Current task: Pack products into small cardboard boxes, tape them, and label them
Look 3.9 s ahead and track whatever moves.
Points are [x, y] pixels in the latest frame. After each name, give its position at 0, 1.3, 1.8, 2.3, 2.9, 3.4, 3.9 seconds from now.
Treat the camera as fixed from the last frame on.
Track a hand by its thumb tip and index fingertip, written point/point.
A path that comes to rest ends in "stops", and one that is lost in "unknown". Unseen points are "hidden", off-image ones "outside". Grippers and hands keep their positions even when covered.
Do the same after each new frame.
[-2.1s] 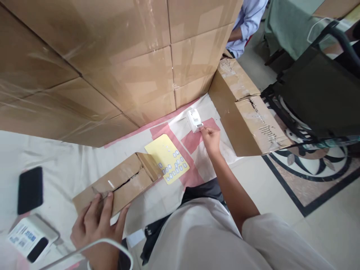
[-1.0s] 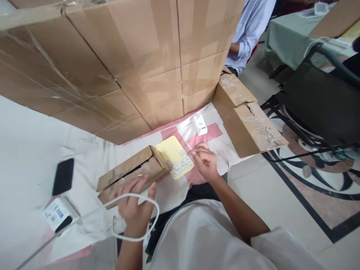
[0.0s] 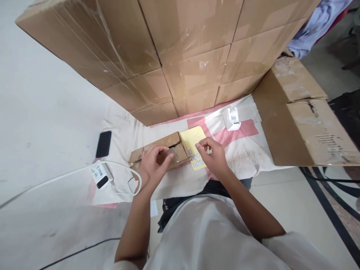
small brown cardboard box: [159, 154] [163, 153] [161, 153] [160, 157] [156, 162] stops
strip of clear tape: [172, 154] [172, 145] [171, 148] [170, 153] [167, 160] stops
left hand: [170, 154]/[168, 153] [169, 142]/[170, 128] [168, 142]/[166, 131] [165, 146]/[162, 137] [161, 151]/[161, 145] stops
right hand: [198, 145]/[201, 150] [214, 151]/[209, 150] [206, 155]/[203, 153] [210, 152]/[207, 155] [194, 158]/[193, 158] [193, 158]/[194, 157] [199, 157]/[195, 157]

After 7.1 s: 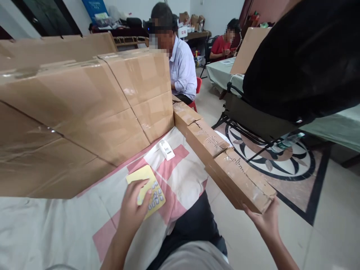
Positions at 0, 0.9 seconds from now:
small brown cardboard box: [243, 182] [208, 141]
left hand: [148, 190]/[149, 183] [191, 127]/[192, 123]
right hand: [242, 200]/[261, 188] [210, 160]/[230, 147]

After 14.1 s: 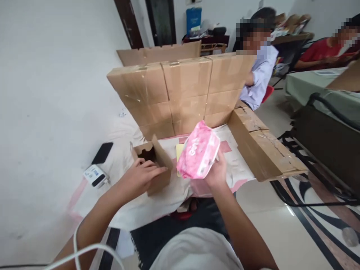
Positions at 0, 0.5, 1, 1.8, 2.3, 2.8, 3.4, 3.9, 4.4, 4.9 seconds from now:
small brown cardboard box: [153, 165] [149, 169] [160, 174] [167, 173] [173, 178] [167, 175] [160, 178] stops
pink soft product pack: [198, 151] [186, 131] [164, 146] [168, 172] [172, 174] hidden hidden hidden hidden hidden
left hand: [151, 175]/[165, 171] [115, 187]/[127, 187] [130, 179]/[134, 184] [142, 175]/[132, 160] unknown
right hand: [216, 146]/[203, 142] [200, 124]/[177, 120] [173, 135]/[163, 129] [170, 164]/[176, 163] [192, 173]/[187, 160] [180, 163]/[184, 153] [213, 136]/[214, 138] [214, 133]/[214, 136] unknown

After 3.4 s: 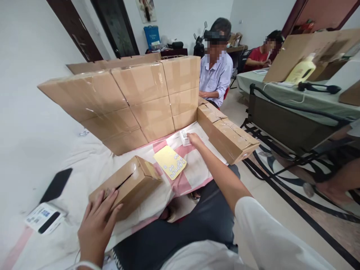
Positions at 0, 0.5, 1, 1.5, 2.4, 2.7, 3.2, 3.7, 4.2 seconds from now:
small brown cardboard box: [125, 189] [125, 189] [125, 189] [125, 189] [125, 189] [125, 189] [125, 189] [125, 189] [134, 187]
strip of clear tape: hidden hidden hidden hidden hidden [164, 149] [150, 178] [130, 184] [145, 170]
left hand: [119, 206]/[116, 190] [124, 204]/[125, 188] [124, 204]/[125, 188] [126, 202]/[126, 190] [125, 199]/[126, 190] [138, 180]/[143, 175] [148, 179]/[146, 183] [127, 184]/[123, 187] [146, 171]/[143, 162]

